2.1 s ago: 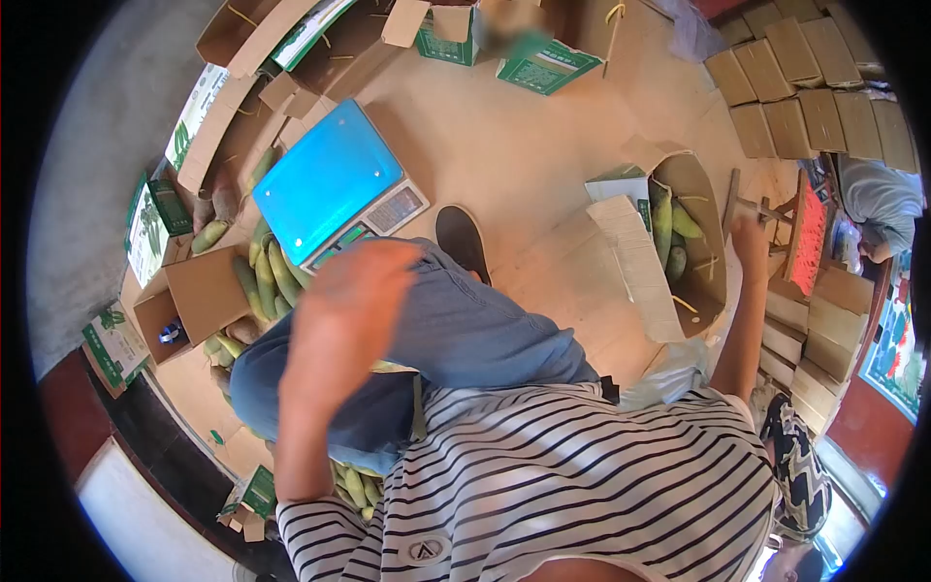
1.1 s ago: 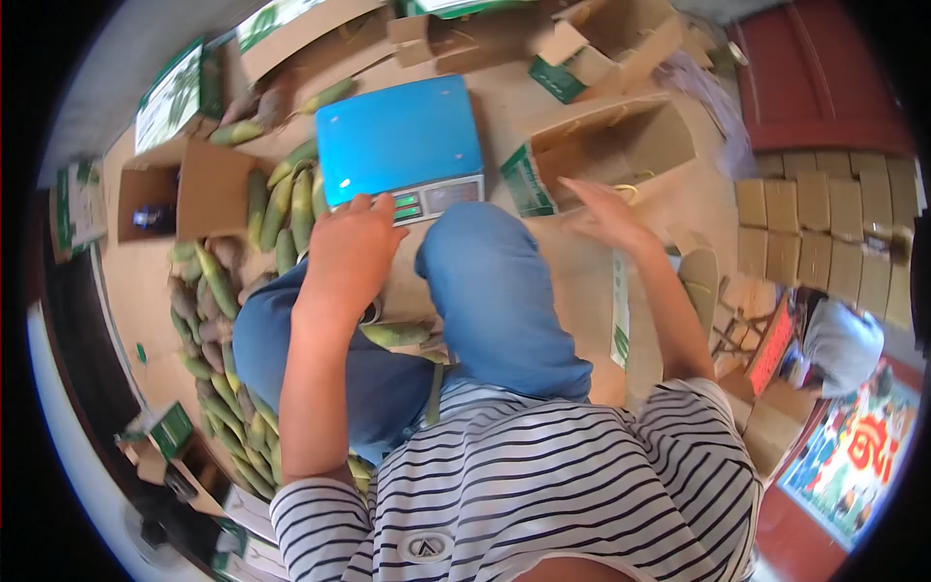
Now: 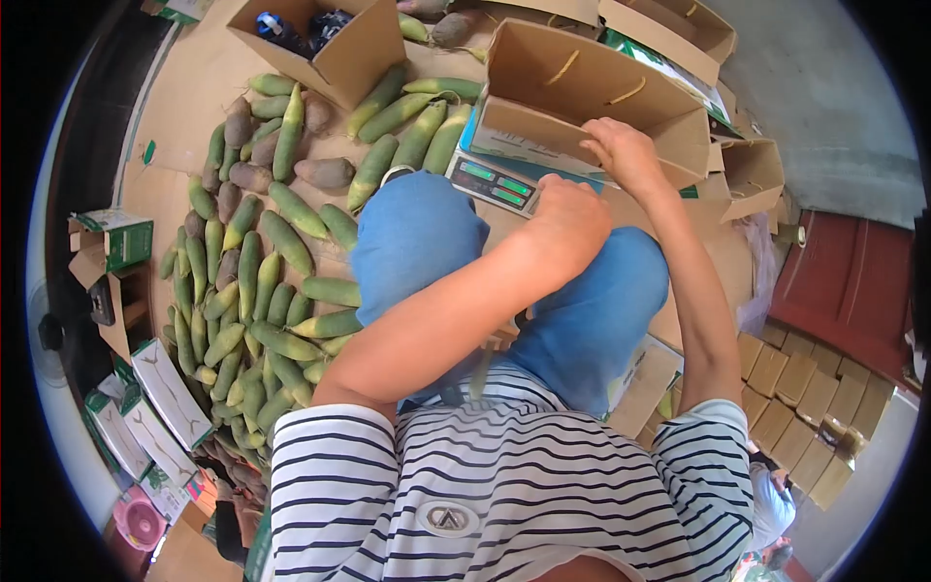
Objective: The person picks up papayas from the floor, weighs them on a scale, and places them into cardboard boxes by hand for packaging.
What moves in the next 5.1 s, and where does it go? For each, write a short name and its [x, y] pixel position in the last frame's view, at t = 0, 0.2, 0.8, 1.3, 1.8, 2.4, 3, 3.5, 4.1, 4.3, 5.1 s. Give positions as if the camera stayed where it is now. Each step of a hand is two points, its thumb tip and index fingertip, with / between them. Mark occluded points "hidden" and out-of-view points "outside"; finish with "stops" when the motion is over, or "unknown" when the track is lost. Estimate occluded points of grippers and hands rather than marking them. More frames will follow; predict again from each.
green-and-white cardboard box with yellow handles: [594, 109] [584, 110] [573, 109] [573, 109] [573, 109] [576, 106] [581, 108] [601, 118] [597, 130] stops
long green papaya: [340, 227] [340, 227] [340, 227] [340, 227] [340, 227] [352, 230] [500, 71] hidden hidden hidden hidden
left hand: [579, 223]/[583, 213] [577, 220]/[579, 210] [569, 228]/[579, 207] [599, 244]/[598, 232] [393, 166]/[384, 151] [367, 237]/[364, 246] [443, 127]/[425, 89] [561, 112]/[556, 95] [605, 260]/[620, 221] [586, 260]/[600, 221] [593, 249]/[601, 212]
right hand: [589, 143]/[591, 133] [583, 144]/[584, 134] [778, 235]/[817, 122] [820, 424]/[880, 367] [669, 81]/[664, 45] [593, 160]/[593, 140] [596, 155]/[584, 151] [594, 158]/[583, 153] [761, 284]/[760, 267] [650, 398]/[658, 402] [644, 406]/[648, 409]

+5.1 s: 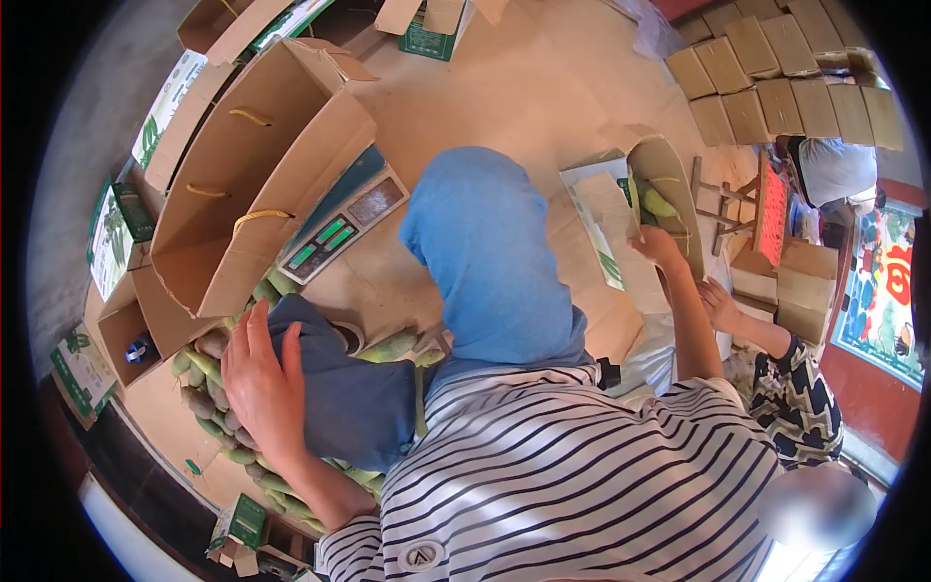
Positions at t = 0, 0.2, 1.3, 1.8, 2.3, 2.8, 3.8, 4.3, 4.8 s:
green-and-white cardboard box with yellow handles: [265, 178] [265, 178] [243, 212] [229, 196] [236, 188] [235, 201] [222, 194] [243, 180] [238, 195]
green-and-white cardboard box with yellow handles: [640, 226] [631, 225] hidden hidden hidden hidden hidden hidden [623, 168]
long green papaya: hidden hidden [337, 489] [347, 470] [139, 382] hidden hidden hidden hidden
long green papaya: hidden hidden [344, 482] [344, 482] [344, 482] [344, 482] [353, 433] [153, 328] [258, 155]
left hand: [289, 327]/[258, 302] [283, 335]/[252, 312] [355, 458]/[348, 472] [344, 456]/[354, 449] [178, 384]/[170, 365] [254, 382]/[253, 372] [366, 436]/[344, 435] [150, 393]/[128, 400] [394, 421]/[378, 420]
right hand: [631, 238]/[641, 235] [603, 183]/[606, 175] [272, 211]/[259, 186] [266, 209]/[260, 191] [273, 206]/[269, 188] [273, 207]/[265, 191] [270, 211]/[259, 192] [277, 204]/[276, 187] [279, 209]/[280, 193]

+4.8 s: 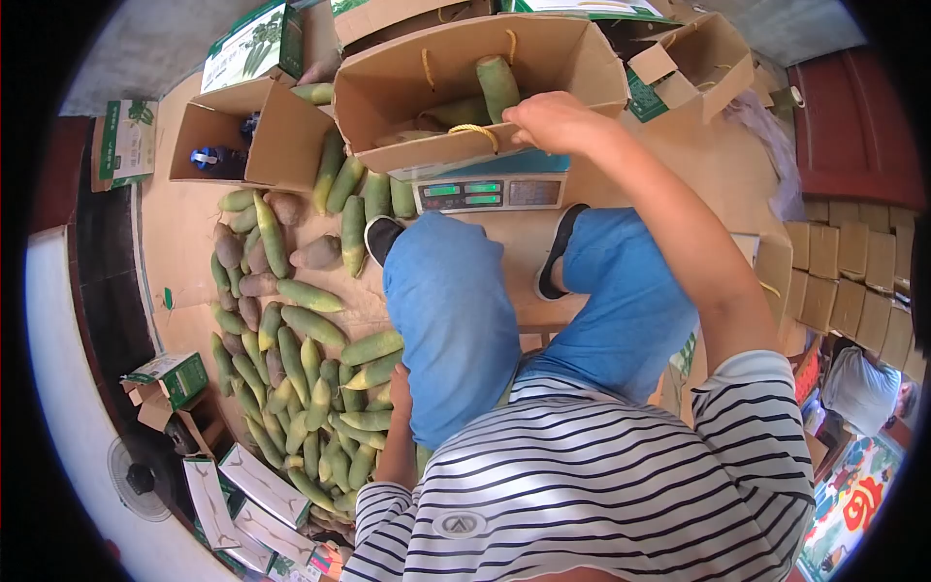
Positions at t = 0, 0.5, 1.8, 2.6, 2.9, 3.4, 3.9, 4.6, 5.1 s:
green-and-white cardboard box with yellow handles: [477, 99] [478, 94] [485, 89] [485, 89] [485, 89] [485, 89] [473, 89] [470, 116] [452, 107]
green-and-white cardboard box with yellow handles: [756, 284] [756, 284] [756, 284] [741, 263] [749, 163] [725, 142] [711, 140] stops
long green papaya: [498, 87] [498, 87] [528, 76] [515, 82] stops
long green papaya: [377, 371] [367, 310] hidden hidden hidden hidden hidden hidden hidden
long green papaya: [413, 322] [413, 322] [413, 322] [413, 322] [413, 322] [413, 322] [413, 322] [413, 322] [438, 328]
left hand: [416, 384]/[401, 374] [382, 331]/[356, 318] [538, 191]/[529, 155] [526, 206]/[519, 171] [504, 207]/[496, 172] [522, 214]/[513, 183] [570, 221]/[576, 210] [406, 370]/[396, 359] [419, 342]/[412, 323]
right hand: [518, 141]/[522, 130] [519, 142]/[521, 130] [587, 99]/[583, 79] [746, 298]/[746, 301] [767, 175]/[769, 177] [708, 134]/[712, 116] [514, 138]/[496, 105] [504, 131]/[498, 113] [497, 134]/[492, 119]

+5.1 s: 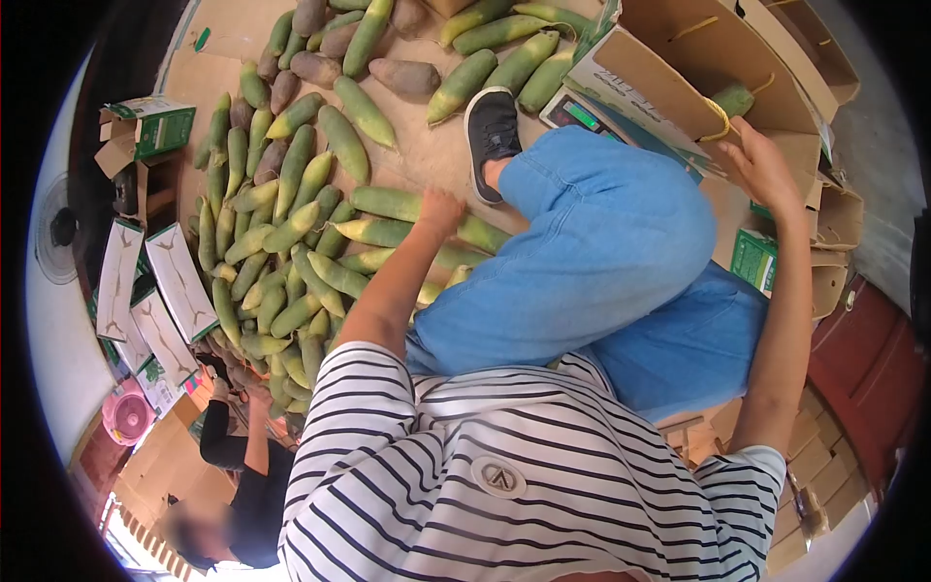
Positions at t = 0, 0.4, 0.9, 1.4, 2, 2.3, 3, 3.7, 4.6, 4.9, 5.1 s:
green-and-white cardboard box with yellow handles: [698, 80] [711, 91] [731, 101] [687, 79] [691, 77] [719, 85] [723, 84] [686, 68] [741, 116] [741, 125] [747, 129]
long green papaya: [482, 233] [447, 236] [667, 29] [689, 65] [706, 97] [711, 109] stops
long green papaya: [339, 276] [339, 276] [339, 276] [339, 276] [338, 273] [386, 222] [677, 59] stops
green papaya with a yellow tip: [378, 231] [378, 231] [378, 231] [378, 231] [378, 231] hidden hidden [390, 234] [410, 201] [403, 189] [427, 166]
left hand: [451, 232]/[455, 209] [437, 256]/[412, 245] [661, 81]/[628, 18] [406, 229]/[400, 209] [370, 274]/[348, 294] [381, 210]/[387, 211] [587, 84]/[586, 48] [384, 238]/[382, 227] [414, 218]/[410, 191] [407, 190]/[388, 181] [440, 175]/[422, 161]
right hand: [724, 142]/[727, 126] [726, 145]/[735, 133] [725, 147]/[728, 129] [723, 150]/[724, 129] [720, 149]/[722, 127] [725, 152]/[726, 134] [723, 155]/[727, 137] [721, 149]/[723, 128] [760, 137]/[768, 119] [750, 178]/[759, 170] [751, 181]/[762, 172]

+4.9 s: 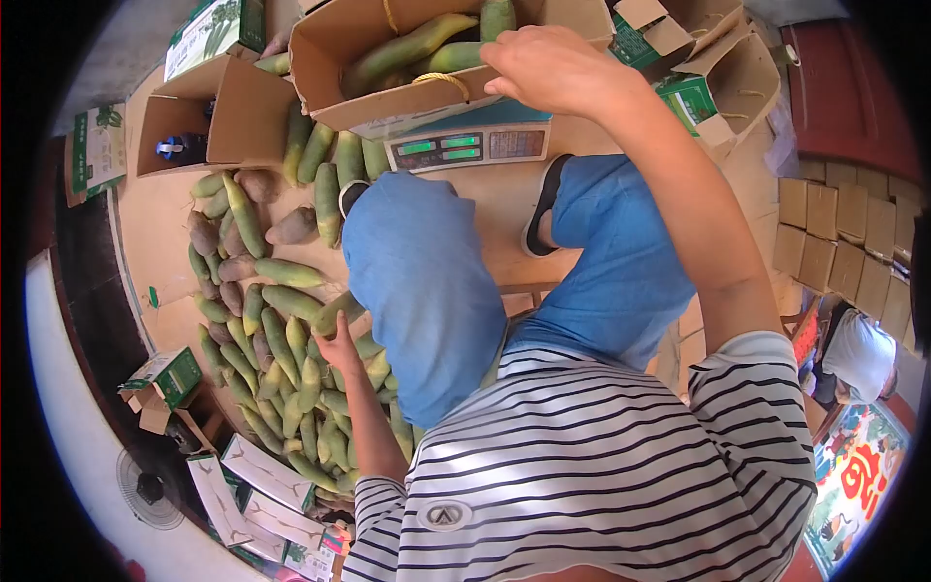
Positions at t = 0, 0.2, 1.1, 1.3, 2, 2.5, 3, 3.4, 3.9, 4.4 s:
green-and-white cardboard box with yellow handles: [444, 61] [448, 59] [449, 58] [450, 58] [455, 62] [450, 57] [433, 58] [434, 60] [423, 70] [424, 57]
green papaya with a yellow tip: [337, 313] [328, 292] [294, 246] [291, 233] hidden hidden hidden hidden hidden hidden
left hand: [339, 312]/[327, 314] [341, 290]/[327, 289] [311, 242]/[290, 252] [309, 235]/[285, 238] [317, 103]/[311, 48] [434, 81]/[420, 51] [436, 92]/[428, 71] [437, 94]/[430, 72] [410, 109]/[408, 87] [417, 100]/[421, 88]
right hand: [496, 86]/[505, 67] [498, 88]/[506, 66] [501, 90]/[509, 69] [500, 89]/[510, 69] [507, 86]/[512, 67] [504, 82]/[507, 59] [496, 82]/[501, 61] [496, 85]/[494, 60] [440, 50]/[456, 40] [503, 2]/outside

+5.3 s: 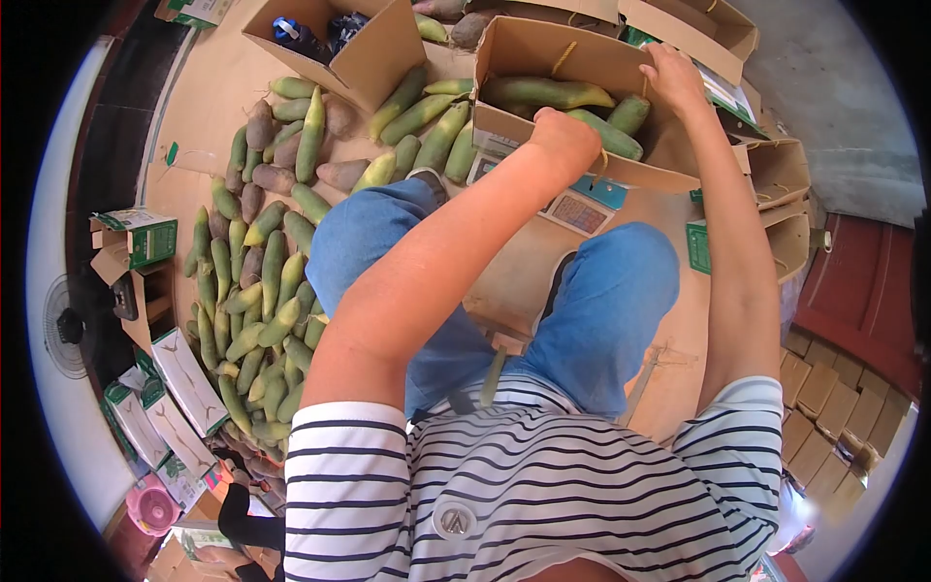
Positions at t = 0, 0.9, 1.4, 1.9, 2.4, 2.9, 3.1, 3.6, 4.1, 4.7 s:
green-and-white cardboard box with yellow handles: [585, 105] [600, 114] [600, 123] [598, 112] [728, 214] [692, 381] [684, 414] [711, 432] stops
green-and-white cardboard box with yellow handles: [764, 244] [764, 244] [764, 244] [764, 244] [764, 244] [764, 244] [764, 244] [764, 244] [776, 275] [731, 310]
long green papaya: [627, 116] [627, 116] [627, 116] [627, 116] [688, 213] hidden hidden hidden hidden hidden
long green papaya: [607, 135] [607, 135] [607, 135] [607, 135] [683, 222] hidden hidden hidden hidden hidden
long green papaya: [545, 93] [545, 93] [545, 93] [545, 93] [648, 140] hidden hidden hidden hidden hidden
left hand: [572, 149]/[574, 147] [604, 138]/[586, 117] [597, 140]/[579, 116] [559, 149]/[569, 144] [658, 224]/[659, 224] [709, 278]/[722, 278] [711, 260]/[719, 254] [680, 229]/[696, 215] [664, 222]/[680, 202] [650, 234]/[659, 221]
right hand: [644, 67]/[647, 50] [633, 78]/[650, 59] [634, 80]/[650, 60] [639, 72]/[649, 63] [732, 198]/[742, 182] [684, 420]/[685, 421] [667, 449]/[663, 455] [731, 376]/[742, 364] [719, 293]/[723, 296] [701, 298]/[707, 299]

